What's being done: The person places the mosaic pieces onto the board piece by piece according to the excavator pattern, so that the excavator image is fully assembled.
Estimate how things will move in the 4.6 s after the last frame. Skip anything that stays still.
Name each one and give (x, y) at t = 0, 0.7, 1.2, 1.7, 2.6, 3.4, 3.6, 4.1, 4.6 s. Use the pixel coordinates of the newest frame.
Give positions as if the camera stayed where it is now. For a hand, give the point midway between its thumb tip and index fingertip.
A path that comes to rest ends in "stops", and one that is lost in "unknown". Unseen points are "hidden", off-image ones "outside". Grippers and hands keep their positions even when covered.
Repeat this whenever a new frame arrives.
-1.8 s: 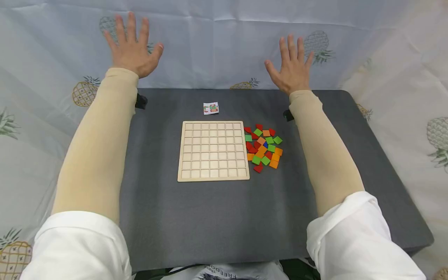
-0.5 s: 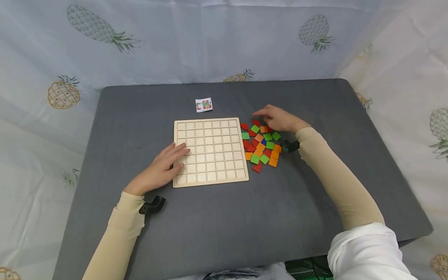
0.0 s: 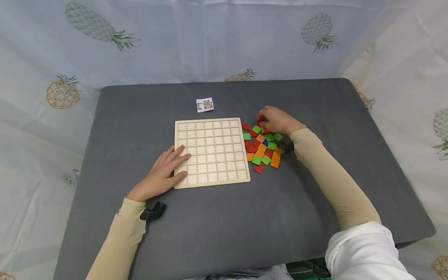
red quarter-circle tile: (259, 123) (264, 123) (257, 104) (237, 113) (225, 130) stops
right hand: (260, 122) (265, 122) (257, 104) (238, 112) (226, 128) (228, 124) (237, 116) (261, 124) (262, 129)

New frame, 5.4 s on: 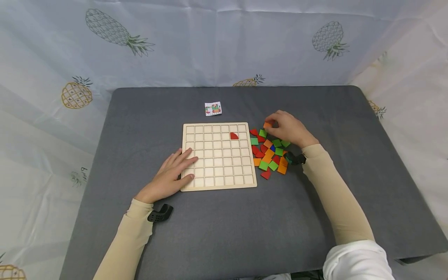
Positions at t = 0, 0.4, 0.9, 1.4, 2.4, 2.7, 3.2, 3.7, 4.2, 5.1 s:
orange square tile: (268, 125) (253, 120) (233, 125) (226, 134) stops
red quarter-circle tile: (254, 132) (254, 132) (254, 132) (254, 132) (254, 132) (254, 132) (254, 132) (254, 132) (254, 131) (248, 125)
right hand: (266, 127) (250, 122) (230, 126) (222, 135) (223, 137) (226, 133) (243, 123) (253, 126) (253, 132) (246, 124)

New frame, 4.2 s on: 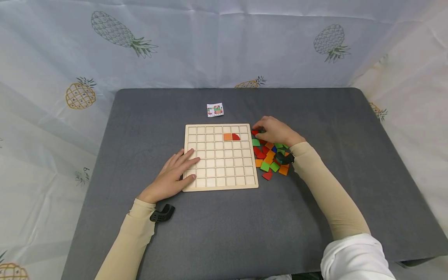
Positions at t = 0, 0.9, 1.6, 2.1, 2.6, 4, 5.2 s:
red quarter-circle tile: (255, 132) (250, 126) (228, 128) (218, 136) stops
right hand: (255, 134) (247, 125) (229, 126) (218, 132) (218, 136) (246, 122) (265, 133)

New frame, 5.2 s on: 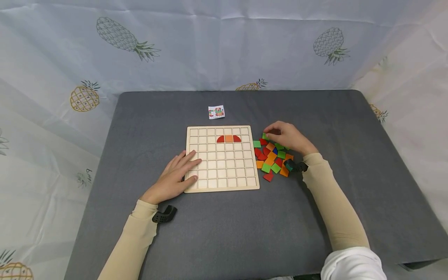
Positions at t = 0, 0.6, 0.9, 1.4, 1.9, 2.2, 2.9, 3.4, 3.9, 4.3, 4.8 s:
green square tile: (265, 136) (266, 135) (266, 136) (255, 127) (240, 140) (239, 146) stops
green square tile: (279, 146) (279, 146) (279, 146) (279, 146) (279, 146) (279, 146) (279, 146) (279, 146) (279, 146) (275, 137) (271, 130)
right hand: (266, 134) (268, 135) (268, 136) (257, 126) (241, 139) (239, 143) (237, 145) (256, 132) (268, 135) (275, 133) (268, 132)

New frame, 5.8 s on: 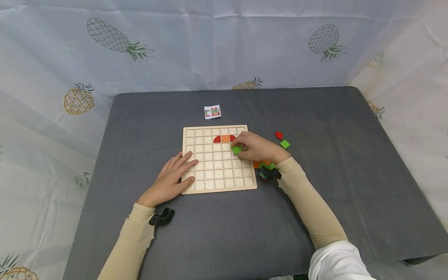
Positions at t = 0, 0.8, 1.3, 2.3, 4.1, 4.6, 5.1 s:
green square tile: (285, 144) (285, 144) hidden (283, 142) (227, 155) stops
right hand: (234, 153) (234, 156) (245, 141) (285, 144) (227, 154) (230, 152) (260, 149)

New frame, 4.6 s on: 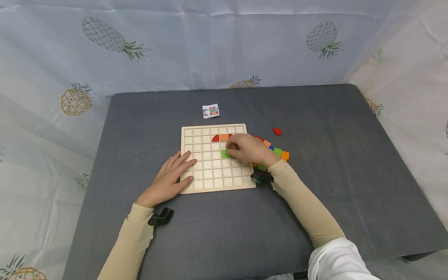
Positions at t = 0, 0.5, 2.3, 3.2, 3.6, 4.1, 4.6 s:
green square tile: (277, 152) (277, 152) (266, 132) (265, 131) (263, 130) (230, 144) (216, 153)
right hand: (228, 151) (258, 147) (264, 133) (264, 132) (260, 131) (229, 144) (217, 157)

